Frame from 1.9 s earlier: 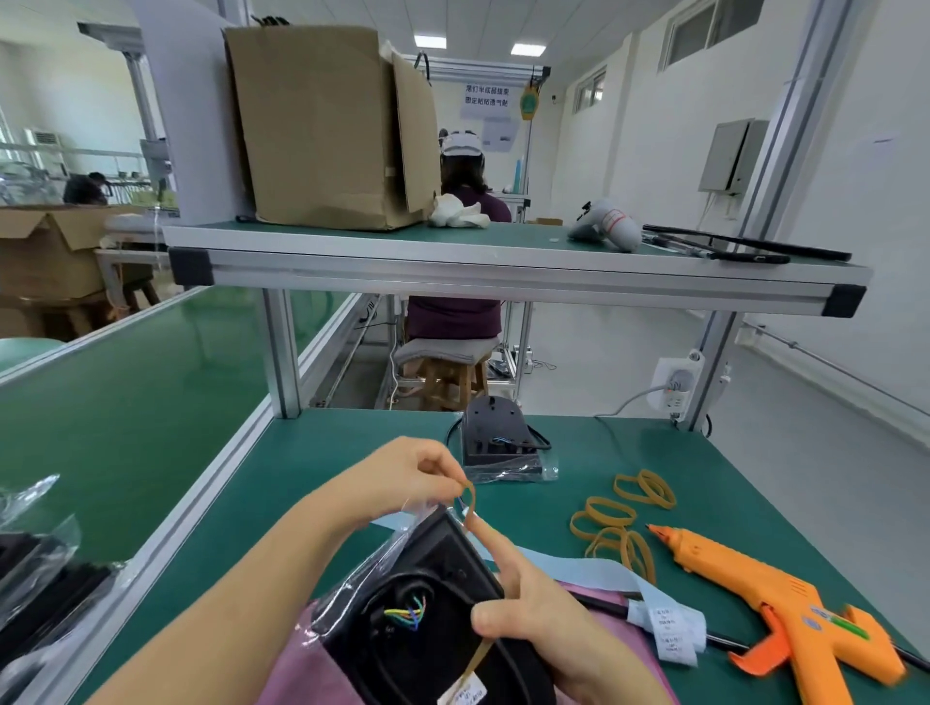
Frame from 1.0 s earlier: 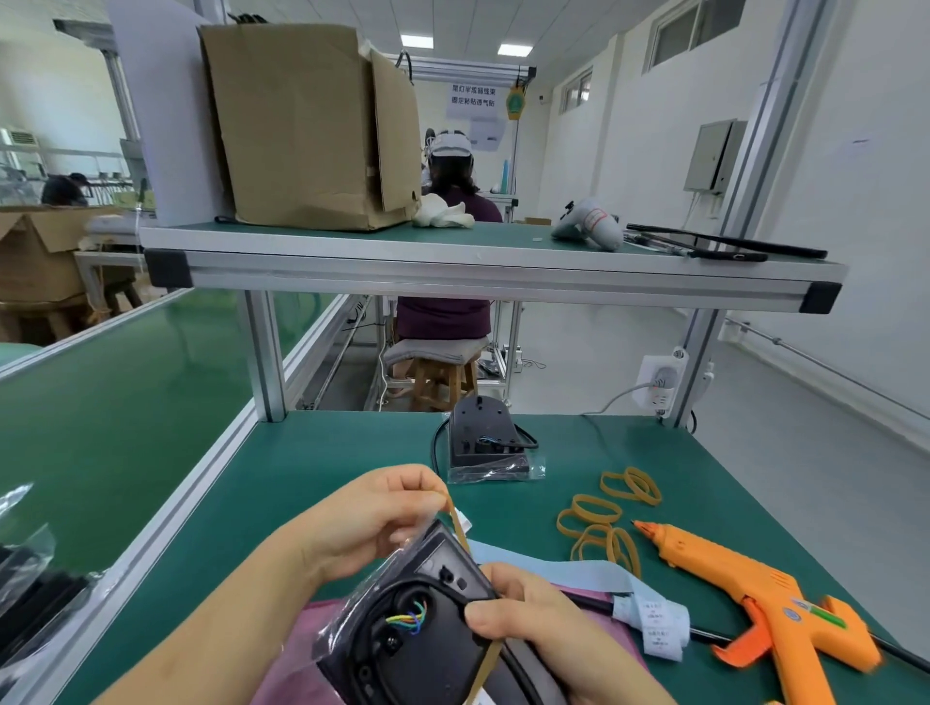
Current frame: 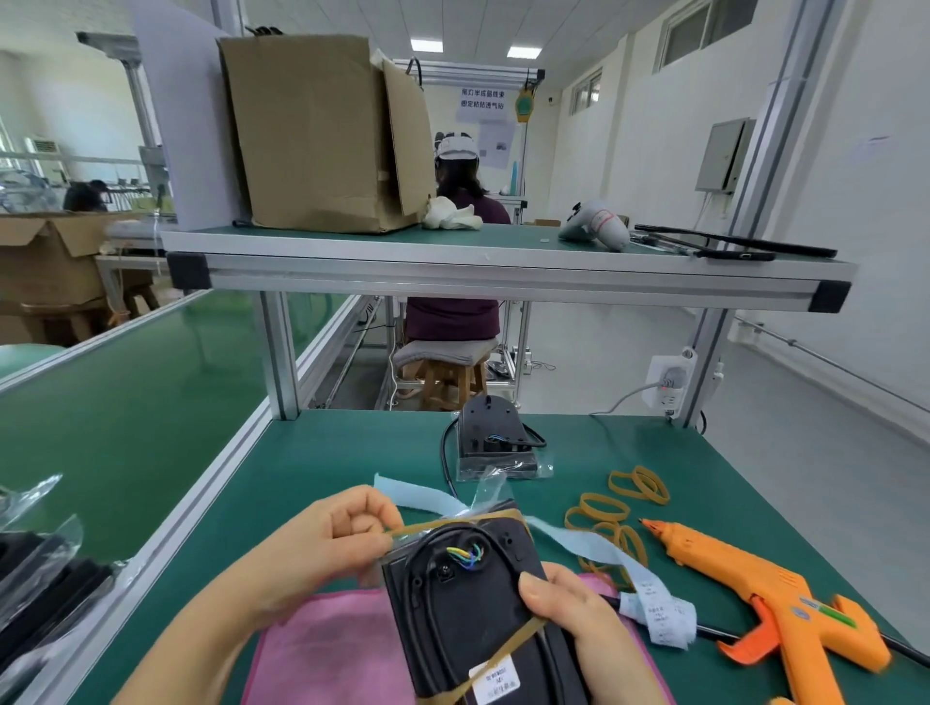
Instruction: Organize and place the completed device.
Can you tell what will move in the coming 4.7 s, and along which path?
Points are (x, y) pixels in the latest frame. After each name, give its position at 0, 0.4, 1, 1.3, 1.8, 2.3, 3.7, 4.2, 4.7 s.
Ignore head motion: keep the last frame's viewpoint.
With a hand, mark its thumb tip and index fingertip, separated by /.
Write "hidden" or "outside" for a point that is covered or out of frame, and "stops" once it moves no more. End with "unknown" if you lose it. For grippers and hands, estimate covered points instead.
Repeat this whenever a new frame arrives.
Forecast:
black device with coiled cable: (482, 628) (476, 627) (489, 618) (485, 620) (479, 607) (481, 617) (498, 628) (500, 629) (490, 642)
tan rubber band: (453, 520) (462, 513) (484, 554) (477, 558) (468, 552) (476, 562) (487, 593) (496, 592) (496, 588)
left hand: (392, 557)/(394, 542) (421, 501)/(408, 504) (426, 558)/(433, 551) (420, 572)/(414, 583) (414, 577)/(401, 587) (417, 583)/(397, 604) (419, 500)/(407, 523) (402, 543)/(405, 570) (489, 594)/(459, 527)
right hand: (500, 635)/(502, 598) (483, 602)/(496, 590) (512, 570)/(505, 579) (513, 582)/(504, 578) (492, 573)/(510, 551) (513, 596)/(501, 576) (521, 575)/(484, 593) (547, 574)/(506, 605) (517, 617)/(508, 595)

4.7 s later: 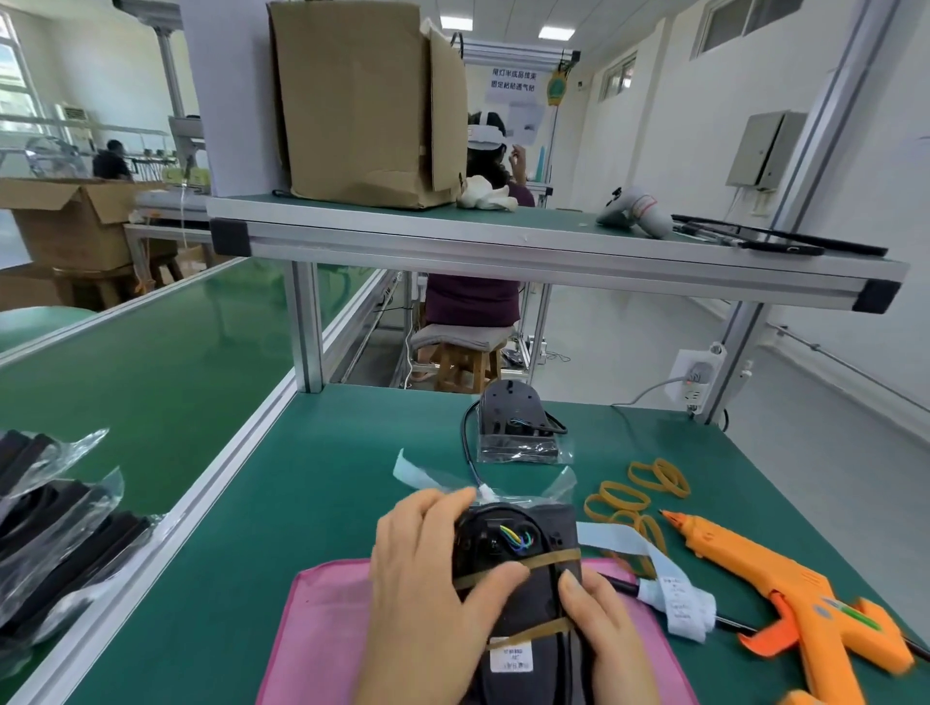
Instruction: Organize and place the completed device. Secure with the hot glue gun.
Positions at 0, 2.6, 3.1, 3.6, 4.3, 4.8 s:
black device with coiled cable: (519, 613) hidden hidden (481, 557) stops
tan rubber band: (526, 563) hidden hidden (469, 496) (461, 488) (462, 489)
orange hot glue gun: (792, 584) hidden hidden (676, 481) (654, 501) (643, 504)

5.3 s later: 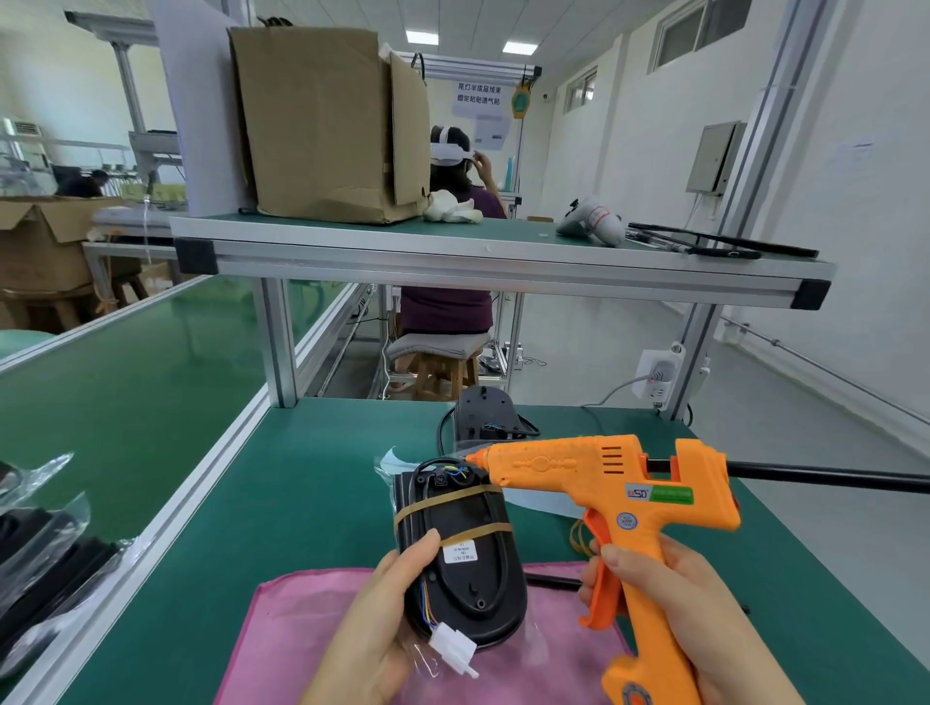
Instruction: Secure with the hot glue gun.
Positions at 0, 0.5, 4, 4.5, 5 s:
black device with coiled cable: (459, 555) (455, 552) hidden hidden (425, 616)
tan rubber band: (446, 497) (438, 495) hidden hidden (423, 591)
orange hot glue gun: (622, 484) (620, 496) hidden (728, 552) (728, 552)
right hand: (600, 562)/(588, 546) (585, 577)/(588, 561) unknown

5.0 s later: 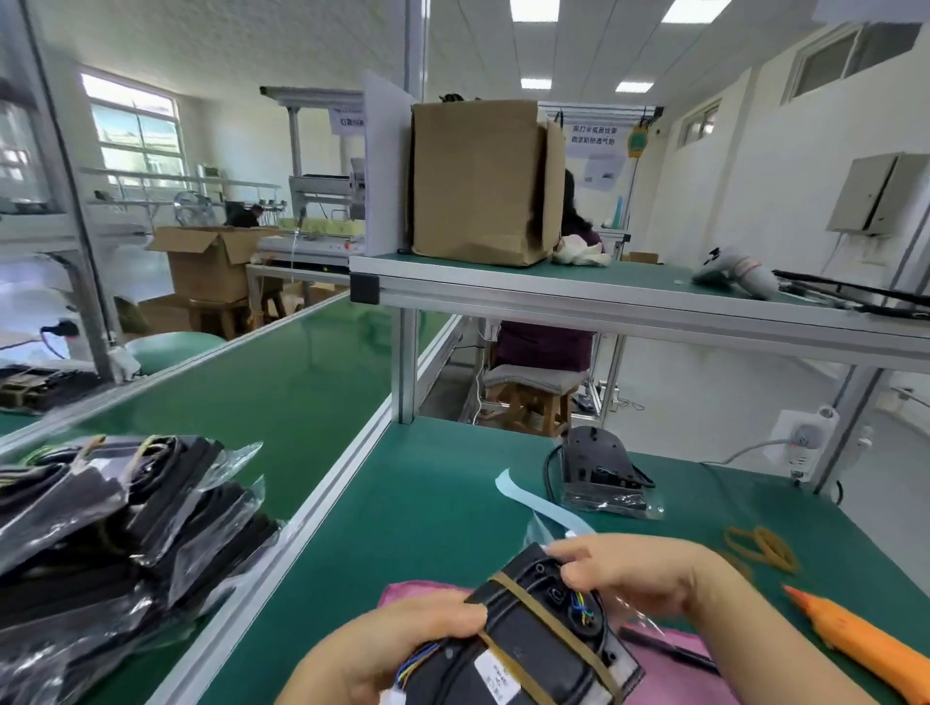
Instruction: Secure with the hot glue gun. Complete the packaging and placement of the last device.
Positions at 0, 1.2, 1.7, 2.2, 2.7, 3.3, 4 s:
black device with coiled cable: (516, 654) (173, 388) (140, 431) (141, 432) (148, 431) (148, 431) hidden
tan rubber band: (555, 625) (104, 388) (44, 419) (59, 429) (62, 427) hidden hidden
left hand: (474, 601)/(480, 618) (128, 406)/(129, 393) (135, 429)/(62, 428) (152, 443)/(76, 444) (227, 464)/(169, 460) unknown
right hand: (548, 579)/(529, 566) (180, 357)/(181, 390) (141, 378)/(156, 424) (141, 374)/(181, 375) (215, 381)/(243, 366) unknown

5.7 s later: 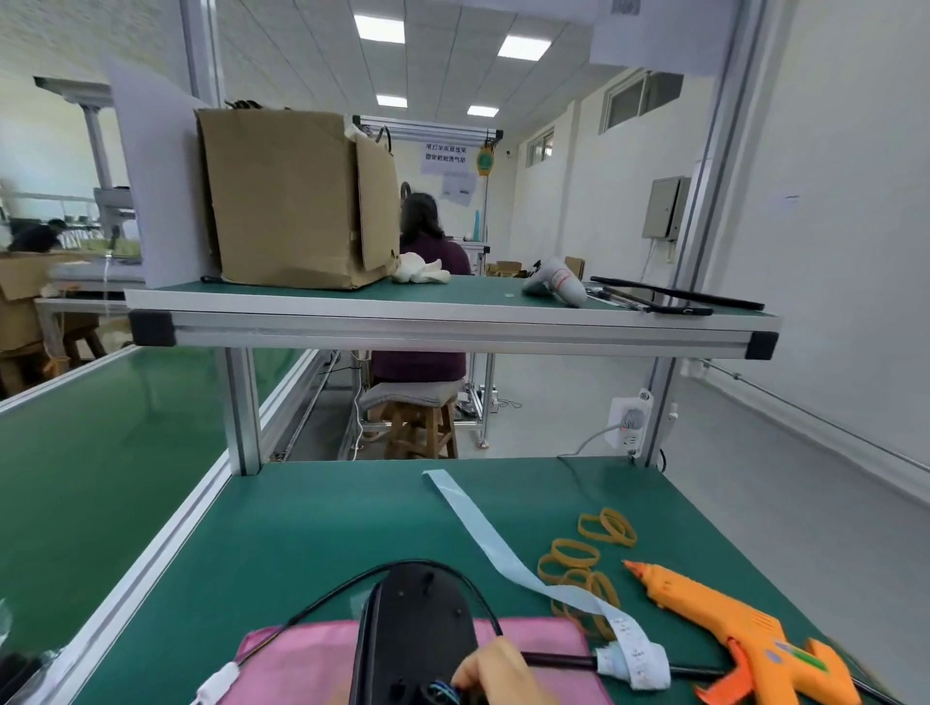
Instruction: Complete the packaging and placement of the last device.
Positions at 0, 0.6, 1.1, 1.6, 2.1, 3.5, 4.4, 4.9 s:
black device with loose cable: hidden (410, 694) outside outside stops
small white label sticker: hidden hidden hidden hidden (645, 638) hidden (468, 695) (427, 672)

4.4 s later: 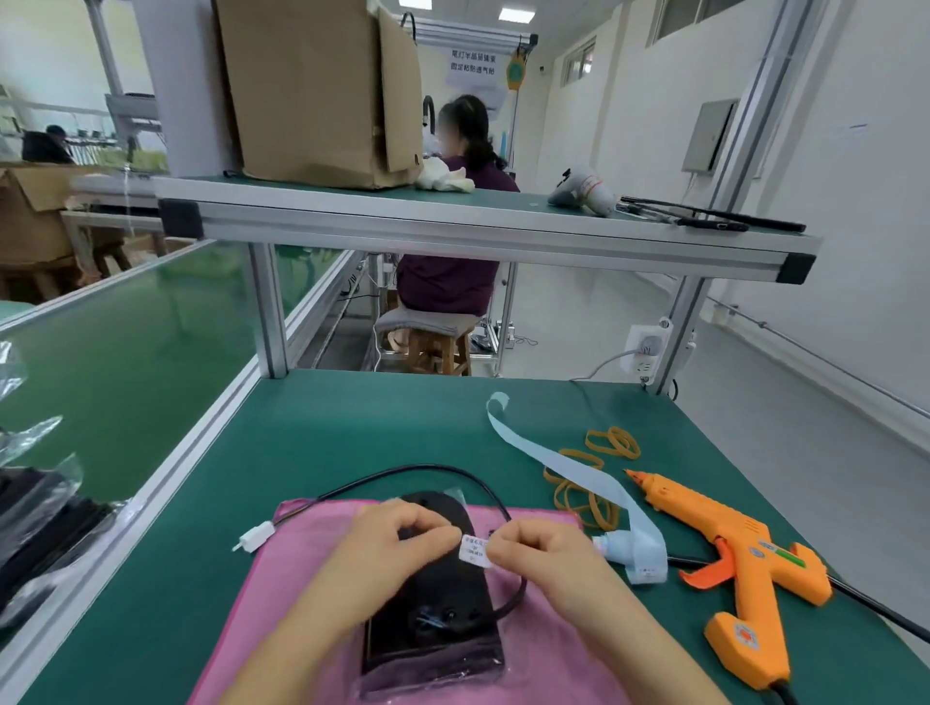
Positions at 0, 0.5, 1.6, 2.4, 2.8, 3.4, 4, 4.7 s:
black device with loose cable: (433, 593) (433, 593) (433, 593) (433, 593) (433, 593) (433, 593) (426, 588) (427, 552)
small white label sticker: (475, 551) (439, 534) (430, 547) (428, 546) (429, 549) (426, 548) (424, 547) (430, 515)
left hand: (459, 535)/(458, 542) (434, 526)/(427, 539) (406, 520)/(408, 532) (411, 518)/(404, 525) (420, 520)/(390, 514) (372, 520)/(358, 539) (418, 554)/(386, 583) (419, 533)/(415, 515)
right hand: (485, 546)/(488, 564) (440, 536)/(449, 544) (434, 534)/(451, 547) (431, 532)/(453, 546) (455, 529)/(459, 525) (491, 543)/(508, 554) (482, 588)/(475, 590) (475, 562)/(469, 553)

